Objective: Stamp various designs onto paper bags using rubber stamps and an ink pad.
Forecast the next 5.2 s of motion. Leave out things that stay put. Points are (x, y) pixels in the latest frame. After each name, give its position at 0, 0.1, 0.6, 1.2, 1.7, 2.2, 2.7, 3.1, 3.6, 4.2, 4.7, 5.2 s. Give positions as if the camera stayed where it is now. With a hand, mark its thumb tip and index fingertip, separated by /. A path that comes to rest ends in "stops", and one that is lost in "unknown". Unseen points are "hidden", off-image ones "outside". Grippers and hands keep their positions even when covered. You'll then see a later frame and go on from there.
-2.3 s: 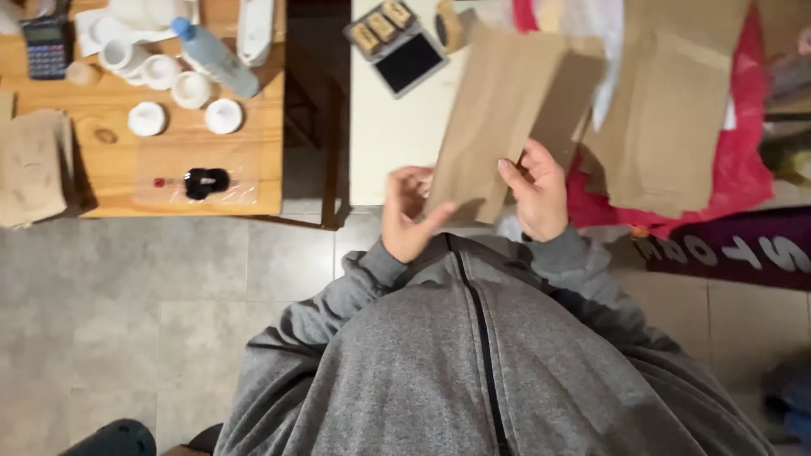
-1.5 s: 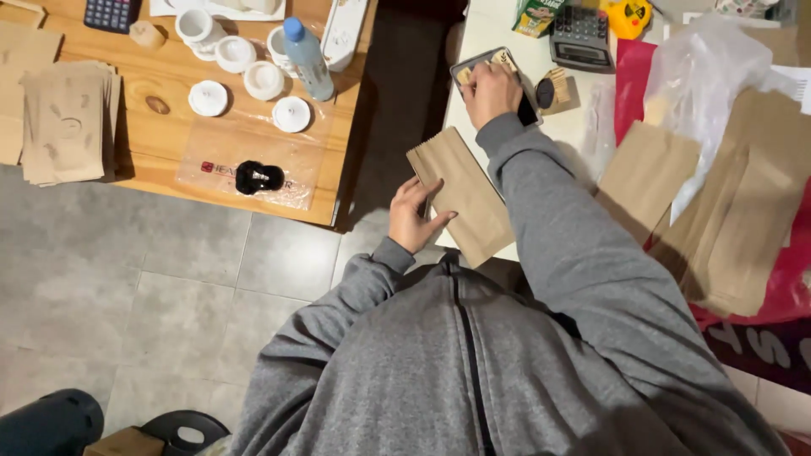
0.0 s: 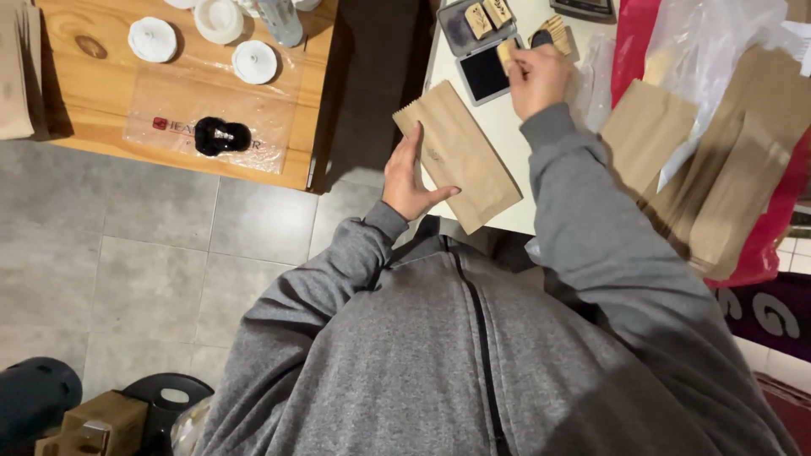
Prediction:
brown paper bag: (457, 156) (456, 151) (466, 152) (474, 155) (476, 155) (470, 152) (462, 152) (469, 153) (467, 152) (464, 151) (472, 150) (470, 154)
small wooden rubber stamp: (508, 53) (502, 49) (512, 161) (515, 97) (471, 23) stops
small wooden rubber stamp: (498, 11) (498, 11) (498, 11) (498, 11) (523, 3) (522, 57) (467, 109) (499, 78) (509, 60) (474, 190) outside outside
left hand: (459, 191)/(417, 119) (459, 187)/(415, 115) (487, 238)/(492, 194) (489, 223)/(489, 199) (481, 222)/(488, 194) (478, 222)/(487, 192) (460, 219)/(462, 186) (455, 217)/(456, 184) stops
right hand: (508, 67)/(511, 55) (498, 61)/(500, 55) (516, 172)/(520, 161) (516, 112)/(521, 98) (524, 8)/outside (516, 73)/(513, 74) (462, 125)/(466, 118) (502, 89)/(504, 77) (518, 73)/(505, 71) (472, 198)/(472, 198) (525, 2)/outside (568, 65)/(576, 50)

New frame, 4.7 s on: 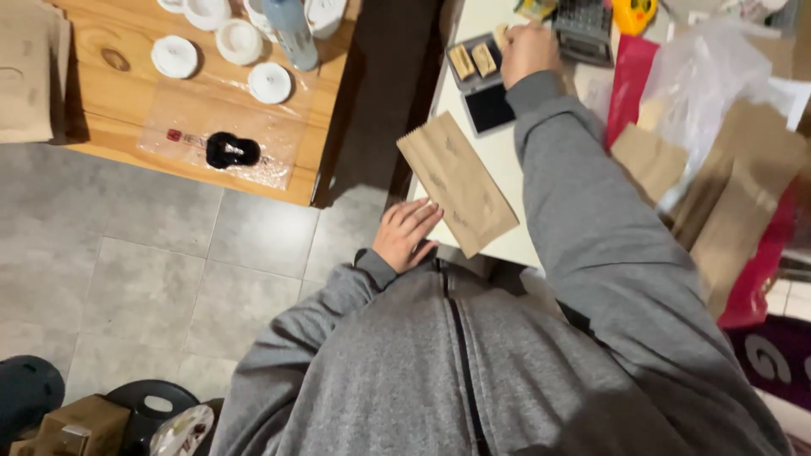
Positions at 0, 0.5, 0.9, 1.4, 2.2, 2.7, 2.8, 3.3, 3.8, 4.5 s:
brown paper bag: (457, 181) (450, 190) (450, 188) (421, 184) (457, 192) (466, 157) (467, 156) (457, 183) (441, 167) (404, 162)
large wooden stamp with round rubber face: (549, 88) (549, 87) (503, 104) (500, 104) (478, 191) (484, 174) (485, 173) (555, 92) (528, 89) (528, 89)
left hand: (439, 241)/(440, 208) (437, 244)/(439, 212) (436, 244)/(439, 212) (434, 248)/(438, 216) (472, 184)/(462, 171) (466, 188)/(459, 176) (466, 187)/(460, 176) (410, 166)/(384, 154) (403, 165)/(402, 163) (385, 203)/(384, 199)
right hand: (514, 45)/(508, 41) (553, 106)/(561, 92) (500, 129)/(505, 117) (492, 118)/(508, 100) (462, 203)/(475, 177) (463, 200)/(474, 175) (463, 198)/(475, 173) (555, 88)/(557, 76) (571, 60)/(573, 55) (471, 143)/(467, 137)

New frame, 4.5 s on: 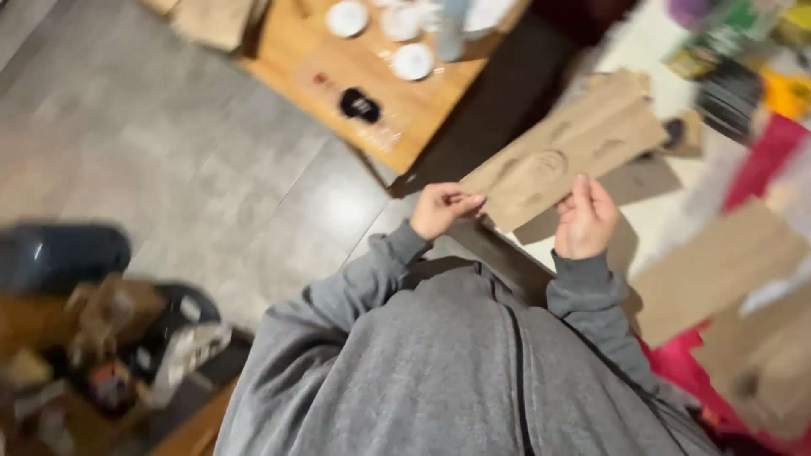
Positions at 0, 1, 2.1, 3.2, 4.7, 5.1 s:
brown paper bag: (561, 152) outside hidden (456, 15) stops
brown paper bag: (716, 270) (716, 270) (794, 298) (645, 223) (676, 188) (631, 195)
left hand: (479, 200)/(478, 196) (233, 35)/(234, 59) (634, 304)/(647, 301) (586, 219)/(595, 200) (600, 214)/(608, 158) (573, 185)/(588, 156)
right hand: (584, 179)/(581, 173) (555, 248)/(558, 237) (647, 378)/(646, 366) (618, 242)/(627, 225) (667, 225)/(685, 213) (627, 211)/(637, 197)

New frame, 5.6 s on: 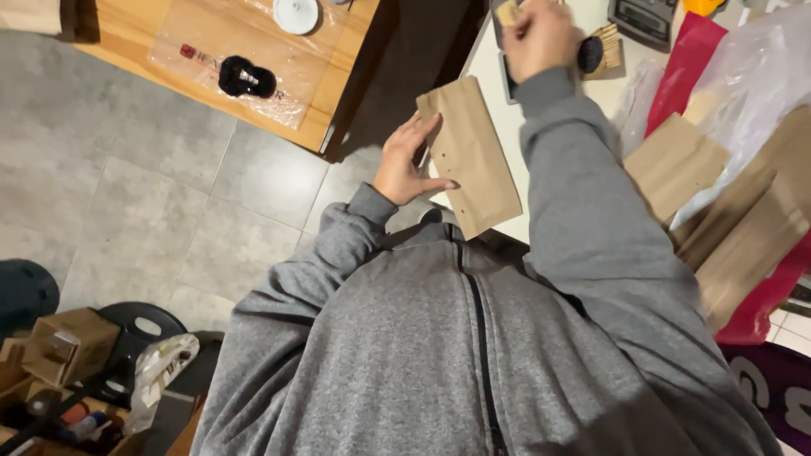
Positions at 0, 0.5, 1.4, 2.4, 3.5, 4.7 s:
brown paper bag: (470, 156) (470, 152) (472, 147) (472, 152) (463, 138) (462, 145)
small wooden rubber stamp: (508, 14) (535, 55) (535, 97) (490, 26) stops
small wooden rubber stamp: hidden hidden hidden outside (478, 179) hidden
left hand: (455, 187)/(439, 116) (457, 198)/(435, 113) (459, 195)/(436, 108) (459, 200)/(436, 113) (450, 174)/(428, 100) (448, 181)/(425, 109)
right hand: (517, 26)/(523, 30) (534, 74)/(533, 69) (548, 122)/(551, 107) outside (485, 190)/(480, 190) (553, 11)/(562, 11)

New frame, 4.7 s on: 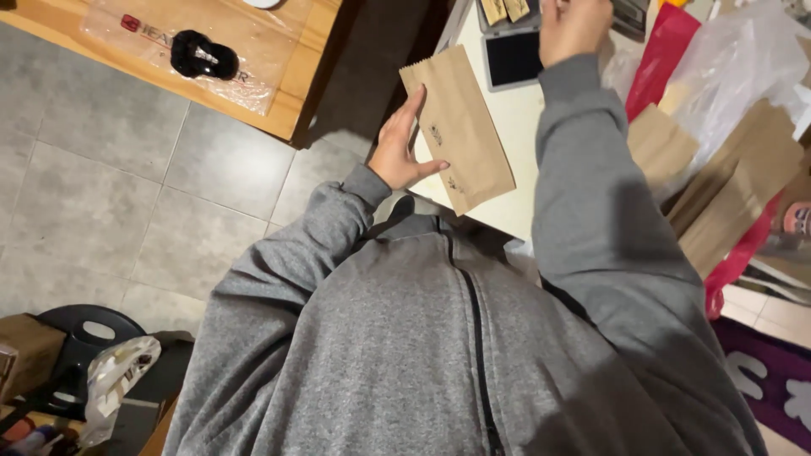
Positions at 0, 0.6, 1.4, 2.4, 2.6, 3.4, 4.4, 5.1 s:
small wooden rubber stamp: (493, 10) (493, 10) (493, 10) (493, 10) outside (549, 53) (547, 64) (510, 9)
small wooden rubber stamp: (516, 8) (536, 12) (474, 80) outside (536, 7) stops
left hand: (441, 166)/(421, 90) (441, 165)/(419, 89) (441, 166)/(420, 89) (437, 167)/(415, 90) (439, 168)/(415, 90) (453, 169)/(410, 91) (448, 206)/(454, 170) (447, 204)/(453, 171)
right hand: outside (538, 17)/(545, 8) (479, 95)/(485, 82) (517, 0)/outside (487, 5)/outside (551, 60)/(555, 53) (550, 80)/(561, 63) (594, 62)/(607, 46)

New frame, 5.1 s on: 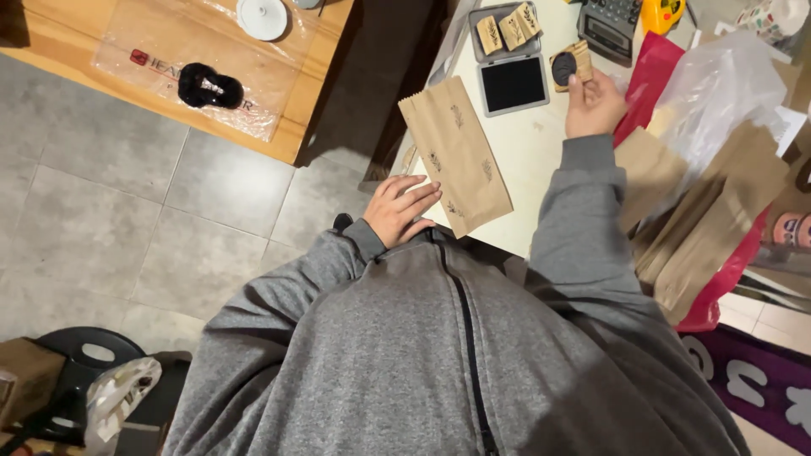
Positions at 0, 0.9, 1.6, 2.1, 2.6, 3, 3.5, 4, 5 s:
brown paper bag: (455, 156) (456, 154) (459, 143) (456, 139) (455, 144) (392, 128) (399, 146) (262, 9) hidden
large wooden stamp with round rubber face: (570, 67) (521, 73) (475, 156) (472, 155) (572, 81) (561, 74) (567, 79) stops
left hand: (435, 223)/(439, 191) (433, 222)/(439, 191) (466, 155)/(462, 142) (458, 154)/(453, 144) (415, 112)/(398, 115) (339, 101)/(336, 90) (351, 189)/(333, 140) (201, 130)/(195, 120) (473, 204)/(469, 210)
right hand: (573, 82)/(585, 67) (507, 84)/(523, 75) (463, 167)/(475, 143) (458, 166)/(469, 143) (584, 76)/(580, 70) (579, 69)/(577, 70) (437, 161)/(434, 172) (437, 143)/(424, 115) (509, 288)/(500, 275)

